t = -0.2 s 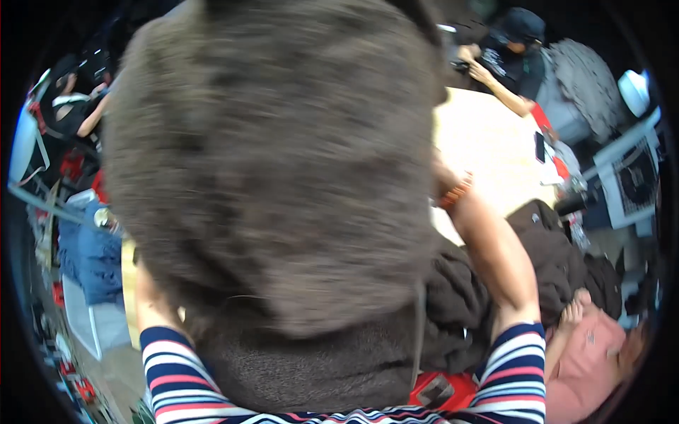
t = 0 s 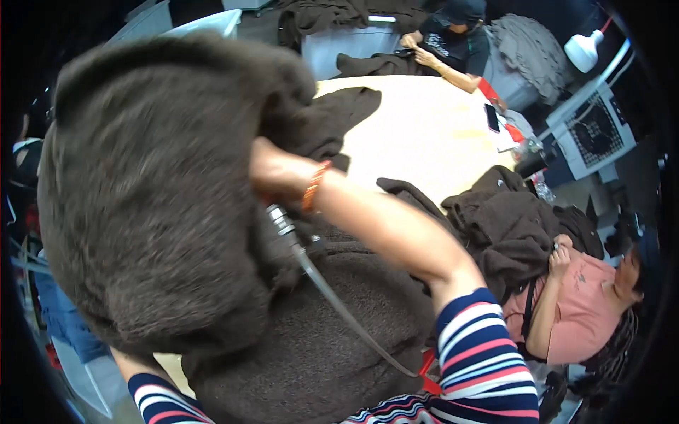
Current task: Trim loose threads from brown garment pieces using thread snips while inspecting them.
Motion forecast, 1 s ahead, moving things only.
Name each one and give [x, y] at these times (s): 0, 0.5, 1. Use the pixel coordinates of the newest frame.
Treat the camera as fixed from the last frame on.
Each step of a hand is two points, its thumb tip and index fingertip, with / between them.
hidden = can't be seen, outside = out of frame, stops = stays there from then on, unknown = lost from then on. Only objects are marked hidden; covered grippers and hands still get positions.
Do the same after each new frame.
brown fleece garment: [170, 191] [178, 214] [213, 202]
red air blow gun with hose: [268, 204] [227, 230] [480, 257]
left hand: [119, 244]/[112, 227] [118, 238]/[100, 220] [156, 369]/[136, 325]
right hand: [229, 167]/[226, 177] [229, 241]/[234, 243] [463, 272]/[470, 280]

